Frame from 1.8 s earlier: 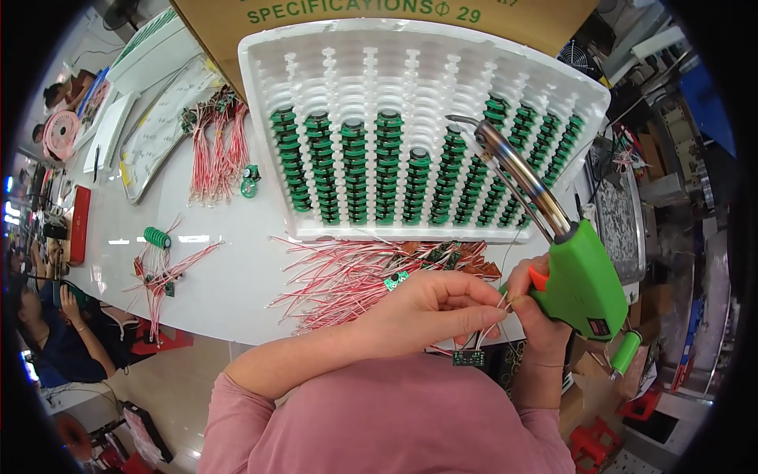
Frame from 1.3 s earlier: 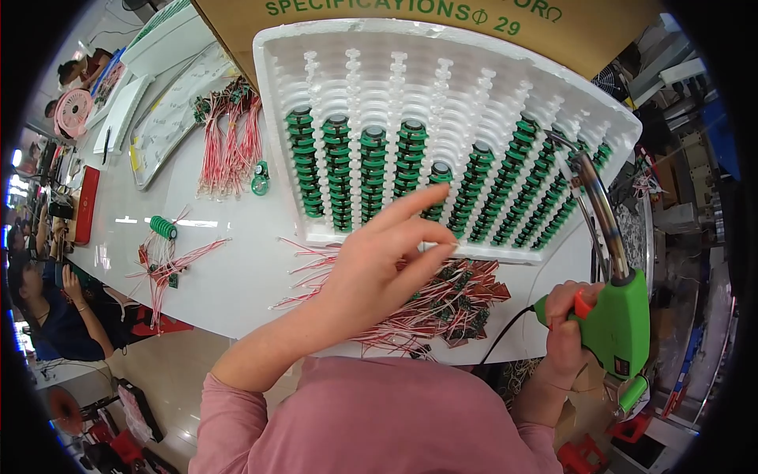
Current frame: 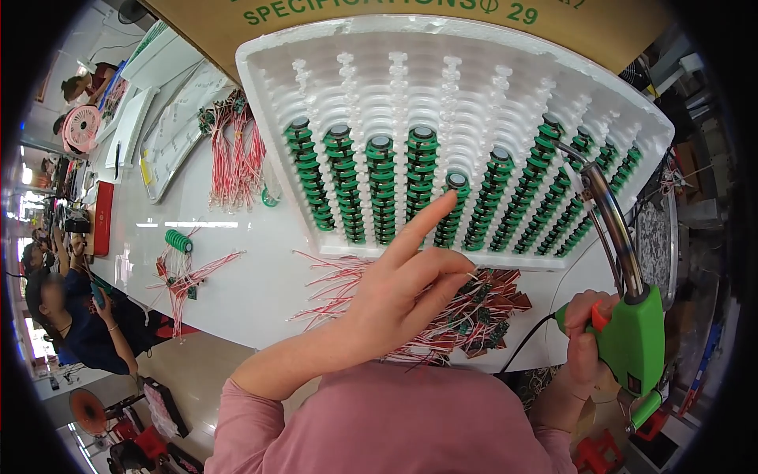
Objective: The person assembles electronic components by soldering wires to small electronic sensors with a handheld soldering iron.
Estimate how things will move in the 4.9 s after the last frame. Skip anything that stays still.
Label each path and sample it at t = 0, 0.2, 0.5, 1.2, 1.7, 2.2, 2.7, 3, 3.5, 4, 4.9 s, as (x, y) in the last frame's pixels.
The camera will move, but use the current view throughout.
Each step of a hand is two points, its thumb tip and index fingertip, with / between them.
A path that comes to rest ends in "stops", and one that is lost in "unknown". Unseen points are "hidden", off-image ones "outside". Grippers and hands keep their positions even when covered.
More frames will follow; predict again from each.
green soldering gun: (629, 326) (626, 328) (628, 328) (615, 331) (614, 328) (621, 322) (593, 297) (586, 296) (581, 297) (555, 307) (567, 304)
small green circuit board with wires: hidden hidden hidden hidden hidden (469, 286) (463, 276) (462, 273) (464, 273) (460, 271) (459, 275)
left hand: (458, 280)/(463, 271) (457, 278)/(460, 270) (459, 278)/(469, 267) (439, 256)/(446, 245) (419, 244)/(429, 236) (452, 227)/(463, 234) (443, 211)/(456, 218) (441, 211)/(456, 217) (442, 210)/(455, 218) (438, 211)/(451, 218) (435, 213)/(449, 223)
right hand: (583, 347)/(597, 302) (580, 348)/(594, 304) (581, 344)/(590, 305) (567, 347)/(589, 307) (565, 350)/(588, 310) (573, 351)/(589, 302) (552, 314)/(558, 288) (547, 316)/(564, 278) (543, 316)/(562, 279) (535, 303)/(536, 286) (543, 302)/(540, 288)

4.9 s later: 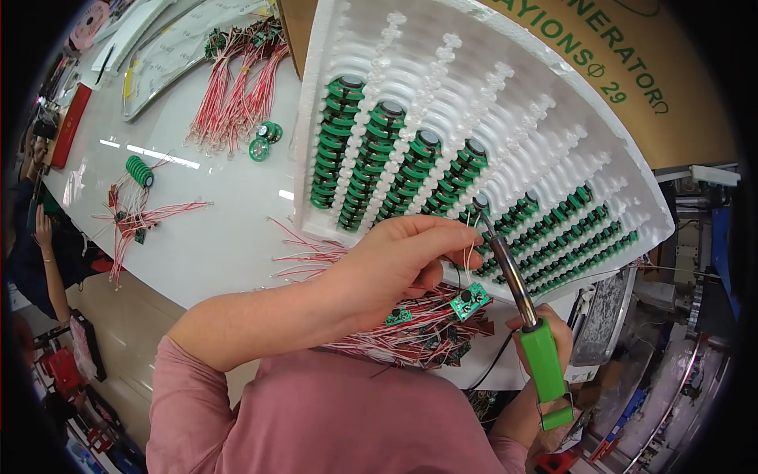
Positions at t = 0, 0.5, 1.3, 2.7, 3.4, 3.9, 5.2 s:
green soldering gun: (538, 344) (537, 342) (547, 339) stops

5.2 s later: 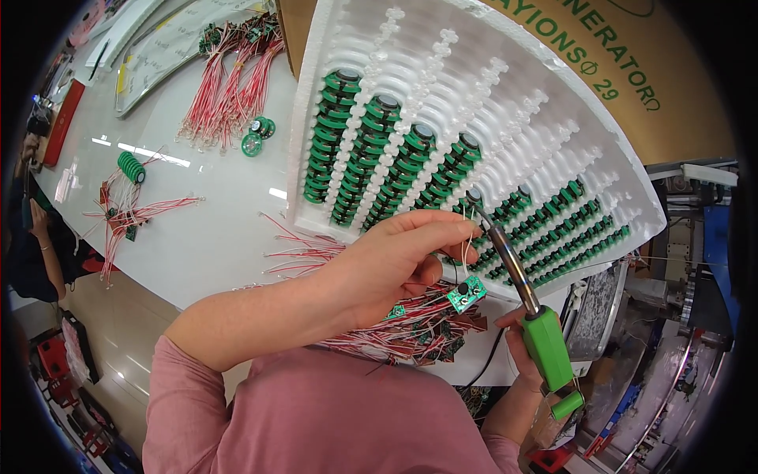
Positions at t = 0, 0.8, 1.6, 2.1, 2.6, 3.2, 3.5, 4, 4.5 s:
green soldering gun: (544, 334) (533, 339) (543, 337) (547, 337) (541, 337) (543, 339) (542, 338) (564, 339) (561, 334)
right hand: (510, 326)/(507, 320) (509, 334)/(505, 322) (511, 329)/(517, 319) (512, 328)/(527, 317) (510, 329)/(522, 319) (509, 333)/(527, 319) (508, 332)/(524, 320) (525, 349)/(533, 322) (515, 341)/(530, 320)

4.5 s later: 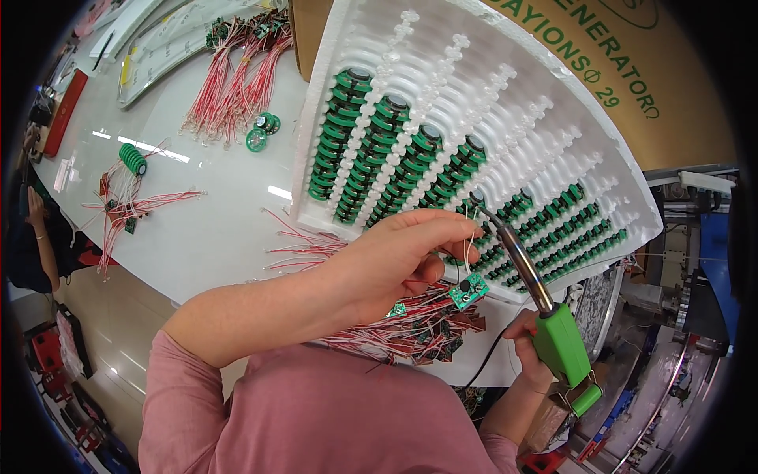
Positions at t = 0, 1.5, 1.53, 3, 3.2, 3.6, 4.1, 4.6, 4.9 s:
green soldering gun: (559, 333) (551, 328) (551, 328) (554, 330) (553, 331) (554, 332) (556, 335) (574, 340) (577, 337)
right hand: (514, 339)/(528, 319) (506, 341)/(518, 317) (506, 341)/(518, 316) (508, 342)/(519, 322) (509, 342)/(519, 321) (510, 343)/(521, 322) (513, 346)/(523, 323) (537, 363)/(540, 325) (544, 362)/(544, 323)

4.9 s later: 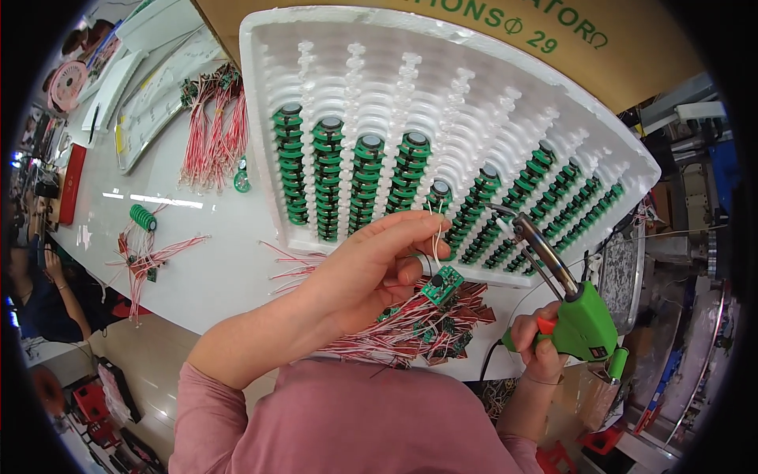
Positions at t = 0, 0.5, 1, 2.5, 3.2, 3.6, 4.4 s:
green soldering gun: (580, 316) (574, 315) (569, 310) (585, 297) (591, 291) (590, 313) (575, 338)
small green circuit board with wires: (442, 284) (443, 283) (440, 284) (437, 285) (438, 289) (428, 289) (425, 278)
left hand: (433, 220)/(440, 228) (435, 220)/(442, 225) (432, 221)/(441, 225) (425, 223)/(438, 229) (413, 234)/(423, 231) (406, 232)/(414, 230) (425, 255)/(430, 240)
right hand: (545, 350)/(543, 307) (540, 347)/(535, 307) (535, 342)/(526, 301) (571, 332)/(547, 300) (581, 319)/(560, 294) (569, 349)/(549, 310) (535, 370)/(538, 315)

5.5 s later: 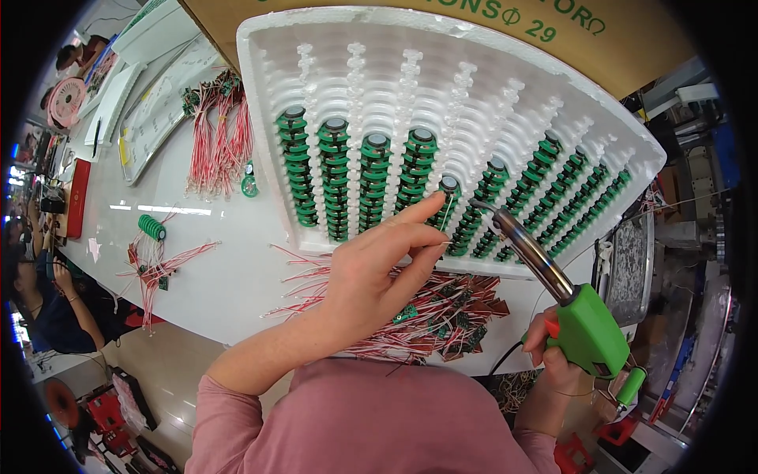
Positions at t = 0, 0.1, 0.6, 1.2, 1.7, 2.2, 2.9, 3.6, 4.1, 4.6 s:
green soldering gun: (586, 324) (586, 323) (588, 321) (543, 337) (540, 326) (541, 323) (534, 323) (533, 323) (527, 320) (542, 325)
small green circuit board with wires: hidden hidden hidden (428, 275) (429, 268) (433, 263) (431, 262) (433, 260) (432, 255) (435, 253)
left hand: (432, 253)/(437, 240) (431, 252)/(436, 241) (433, 253)/(436, 240) (420, 213)/(438, 222) (414, 213)/(430, 222) (417, 211)/(431, 219) (416, 213)/(421, 227) (413, 214)/(427, 222) (413, 212)/(427, 226) (413, 212)/(432, 220)
right hand: (551, 354)/(548, 302) (548, 355)/(543, 305) (542, 353)/(542, 306) (530, 322)/(548, 300) (538, 314)/(538, 284) (543, 313)/(543, 286) (541, 310)/(550, 294) (537, 312)/(542, 291) (536, 304)/(532, 279) (539, 307)/(541, 283)

